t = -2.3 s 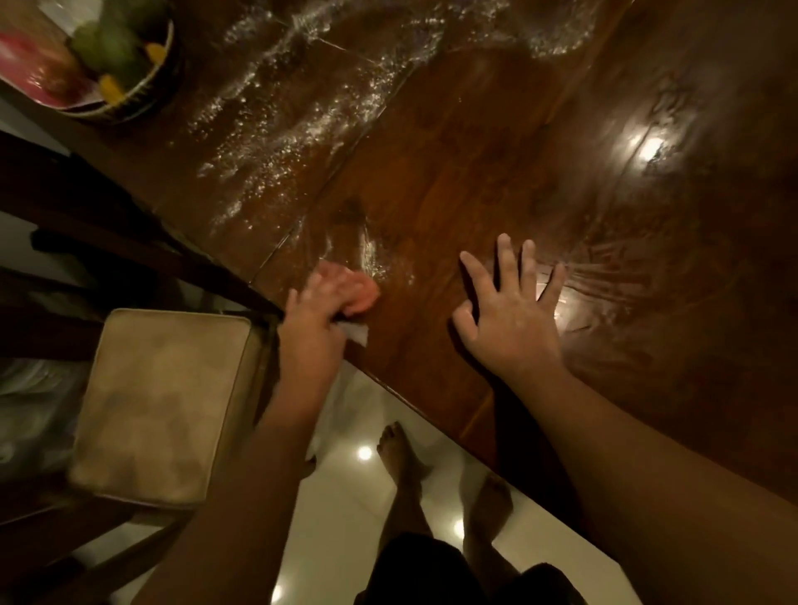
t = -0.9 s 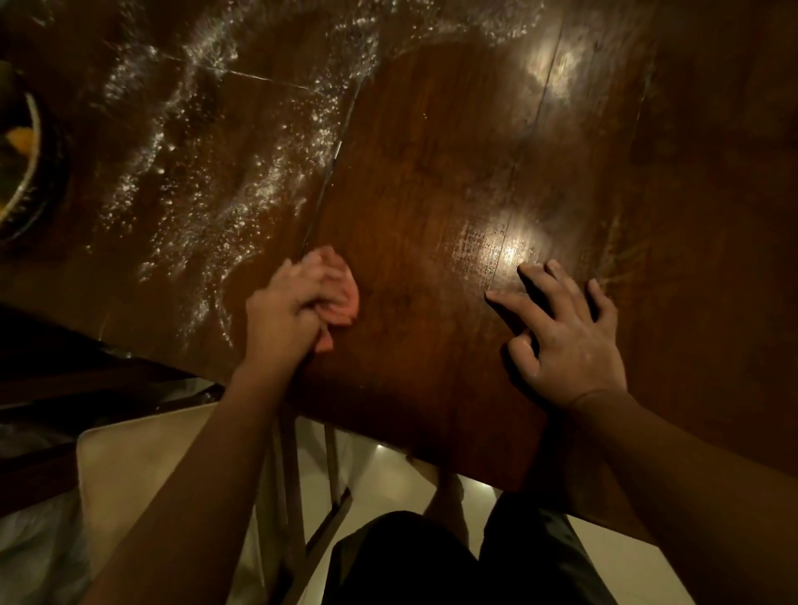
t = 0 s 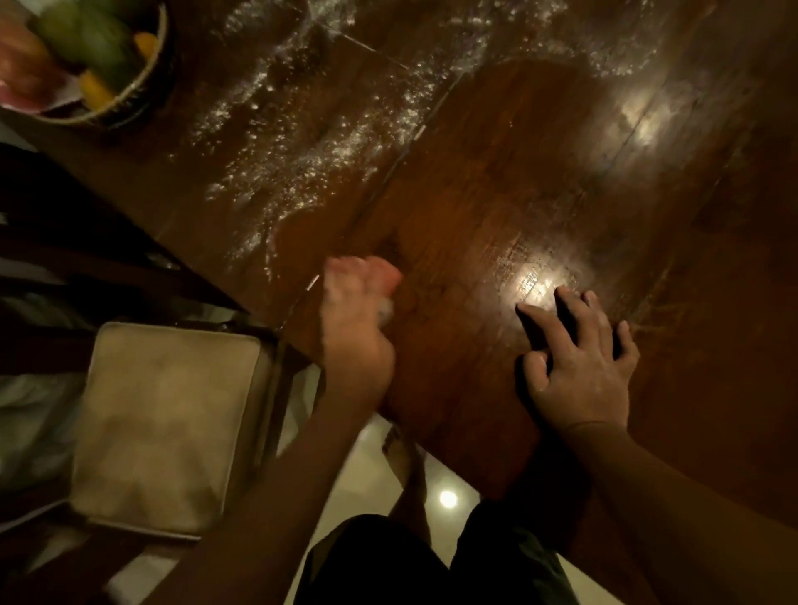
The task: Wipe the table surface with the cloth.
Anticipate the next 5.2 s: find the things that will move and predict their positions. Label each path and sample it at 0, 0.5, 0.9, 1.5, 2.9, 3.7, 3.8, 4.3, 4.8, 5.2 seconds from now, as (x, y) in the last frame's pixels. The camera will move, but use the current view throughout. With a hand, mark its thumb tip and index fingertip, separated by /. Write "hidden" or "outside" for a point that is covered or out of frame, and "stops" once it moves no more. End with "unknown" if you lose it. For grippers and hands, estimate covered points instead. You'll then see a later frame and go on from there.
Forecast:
pink cleaning cloth: (368, 276) (268, 266) (360, 321) (221, 219) (215, 228) (294, 220) (279, 207) (334, 226) (288, 107) (289, 144)
left hand: (366, 318)/(384, 267) (268, 298)/(278, 252) (360, 351)/(379, 307) (255, 249)/(214, 199) (218, 261)/(230, 218) (270, 252)/(299, 211) (244, 234)/(278, 194) (302, 235)/(340, 225) (295, 129)/(299, 98) (269, 158)/(292, 131)
right hand: (538, 351)/(526, 307) (538, 350)/(530, 306) (524, 361)/(523, 305) (415, 295)/(395, 254) (420, 282)/(402, 253) (421, 282)/(407, 252) (423, 282)/(407, 251) (433, 271)/(417, 238) stops

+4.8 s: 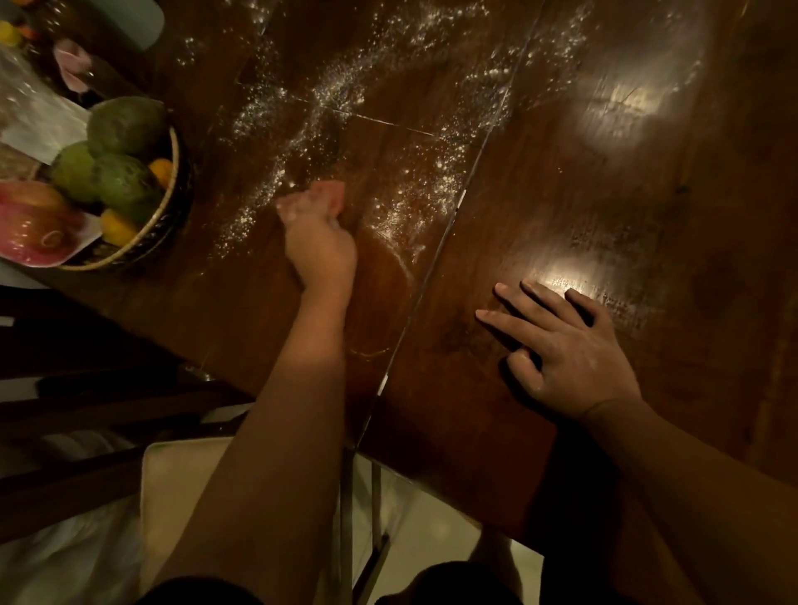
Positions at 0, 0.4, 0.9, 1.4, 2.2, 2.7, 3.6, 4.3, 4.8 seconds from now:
pink cleaning cloth: (315, 201) (324, 239) (353, 267) (402, 334) (315, 351) (501, 428) (627, 443) outside (764, 100)
left hand: (327, 222)/(325, 188) (305, 258)/(325, 225) (326, 285)/(369, 271) (370, 353)/(411, 333) (341, 376)/(321, 333) (519, 459)/(514, 402) (658, 471)/(627, 411) outside (796, 129)/(763, 62)
right hand: (516, 345)/(486, 309) (516, 346)/(486, 310) (517, 344)/(485, 309) (517, 344)/(485, 309) (513, 346)/(484, 310) (762, 412)/(711, 367) outside outside outside

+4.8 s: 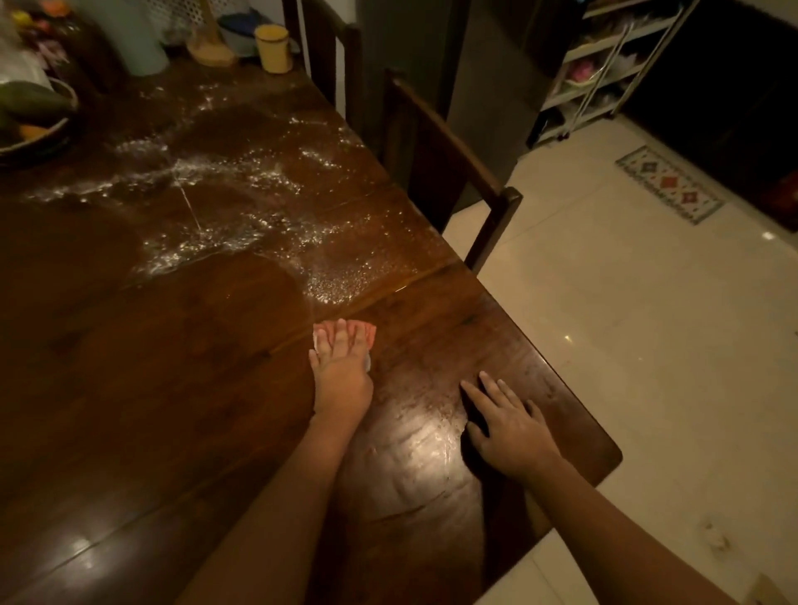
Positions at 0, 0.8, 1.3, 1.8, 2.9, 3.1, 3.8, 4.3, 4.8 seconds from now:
pink cleaning cloth: (345, 338) (352, 355) (389, 315) (382, 269) (437, 244) (399, 270) (424, 282) (350, 285) (303, 278)
left hand: (356, 369)/(356, 317) (351, 384)/(363, 333) (411, 318)/(399, 298) (413, 271)/(377, 250) (448, 257)/(450, 244) (413, 285)/(413, 255) (441, 298)/(439, 279) (374, 287)/(345, 272) (328, 274)/(298, 266)
right hand: (469, 420)/(466, 375) (428, 362)/(419, 327) (481, 271)/(454, 267) (478, 204)/(470, 208) (445, 166)/(456, 167) (446, 180)/(453, 179) (442, 177)/(449, 181) (388, 260)/(362, 219) (392, 269)/(362, 224)

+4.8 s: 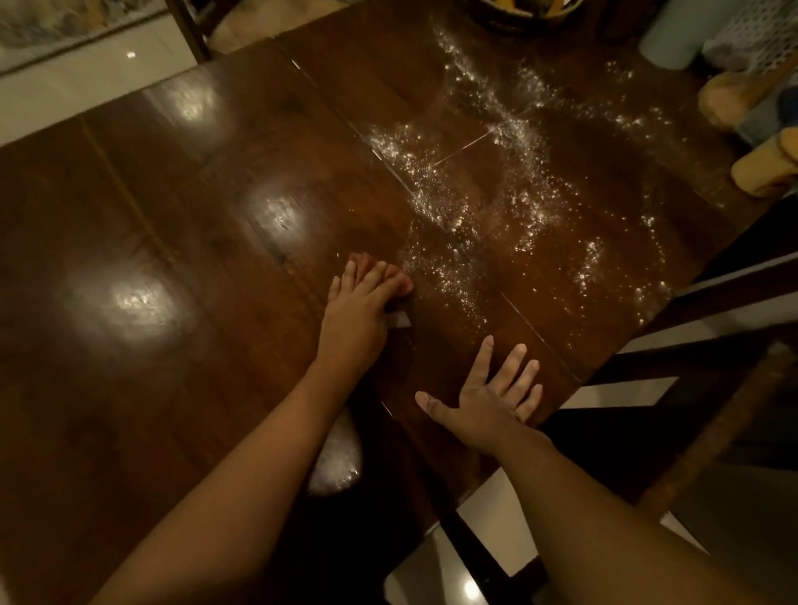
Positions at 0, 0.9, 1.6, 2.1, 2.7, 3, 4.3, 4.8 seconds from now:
pink cleaning cloth: (383, 279) (332, 269) (340, 264) (321, 179) (361, 167) (412, 309) (413, 333) (450, 264)
left hand: (396, 308)/(400, 270) (322, 269)/(351, 259) (335, 268)/(359, 252) (341, 197)/(346, 179) (374, 190)/(387, 168) (384, 320)/(422, 318) (419, 370)/(441, 329) (471, 291)/(466, 254)
right hand: (413, 392)/(490, 340) (410, 389)/(491, 335) (410, 388)/(492, 334) (408, 388)/(489, 331) (408, 391)/(491, 329) (409, 390)/(489, 330) (607, 410)/(619, 356) (669, 427)/(667, 428)

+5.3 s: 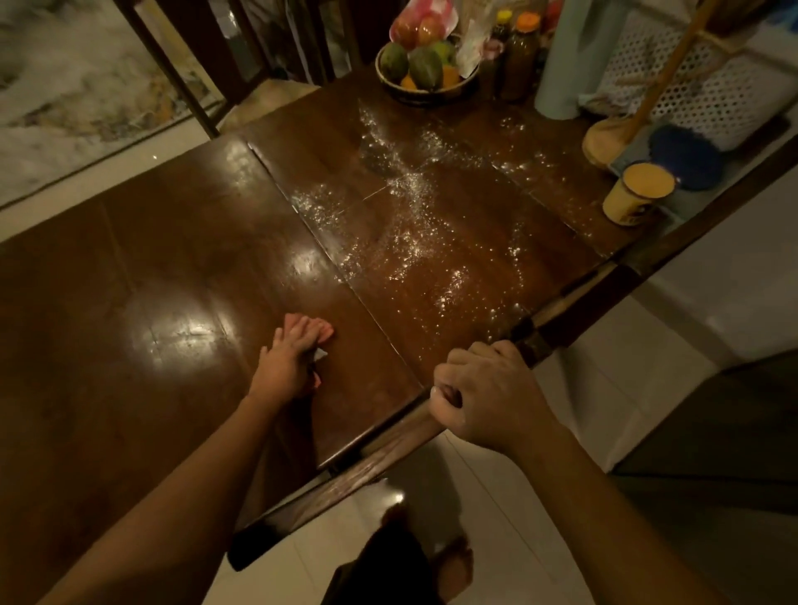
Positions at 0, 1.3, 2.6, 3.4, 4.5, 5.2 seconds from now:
pink cleaning cloth: (308, 337) (384, 253) (293, 166) (408, 205) (401, 229) (407, 289)
left hand: (306, 364)/(319, 321) (384, 281)/(391, 247) (307, 180)/(308, 161) (401, 223)/(423, 202) (409, 261)/(415, 223) (410, 262)/(422, 238)
right hand: (436, 391)/(453, 399) (451, 215)/(446, 191) (449, 215)/(444, 191) (448, 216)/(445, 191) (492, 262)/(481, 237) (565, 241)/(552, 227)

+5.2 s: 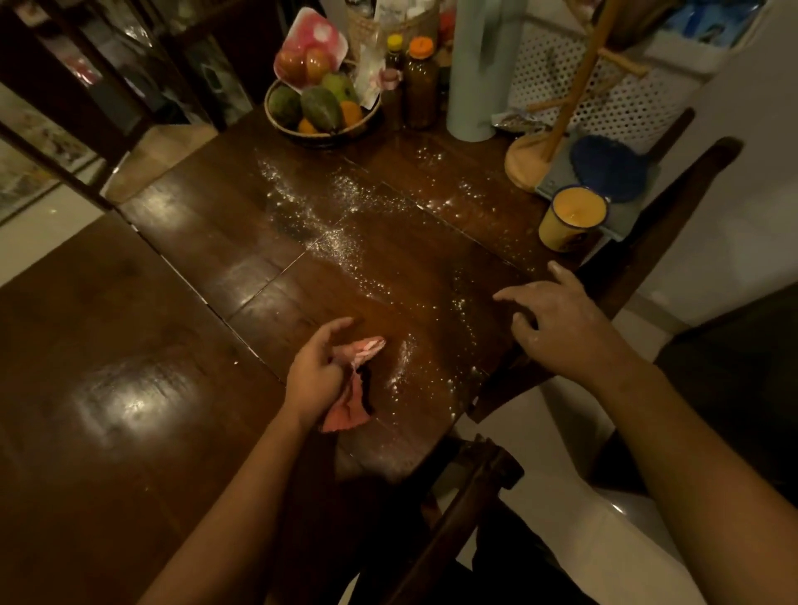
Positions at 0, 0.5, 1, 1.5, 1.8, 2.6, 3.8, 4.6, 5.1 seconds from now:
pink cleaning cloth: (349, 387) (357, 349) (393, 382) (440, 361) (346, 409) (419, 357) (442, 275) (345, 445) (240, 346)
left hand: (347, 353)/(355, 322) (363, 374)/(357, 340) (391, 400)/(409, 372) (432, 378)/(456, 342) (315, 432)/(360, 404) (396, 385)/(427, 345) (441, 295)/(455, 263) (373, 480)/(389, 470) (252, 362)/(252, 327)
right hand: (512, 313)/(495, 294) (524, 312)/(506, 291) (529, 317)/(519, 300) (540, 316)/(541, 325) (549, 333)/(556, 344) (549, 322)/(553, 334) (553, 325)/(558, 339) (451, 338)/(447, 329) (370, 406)/(380, 333)

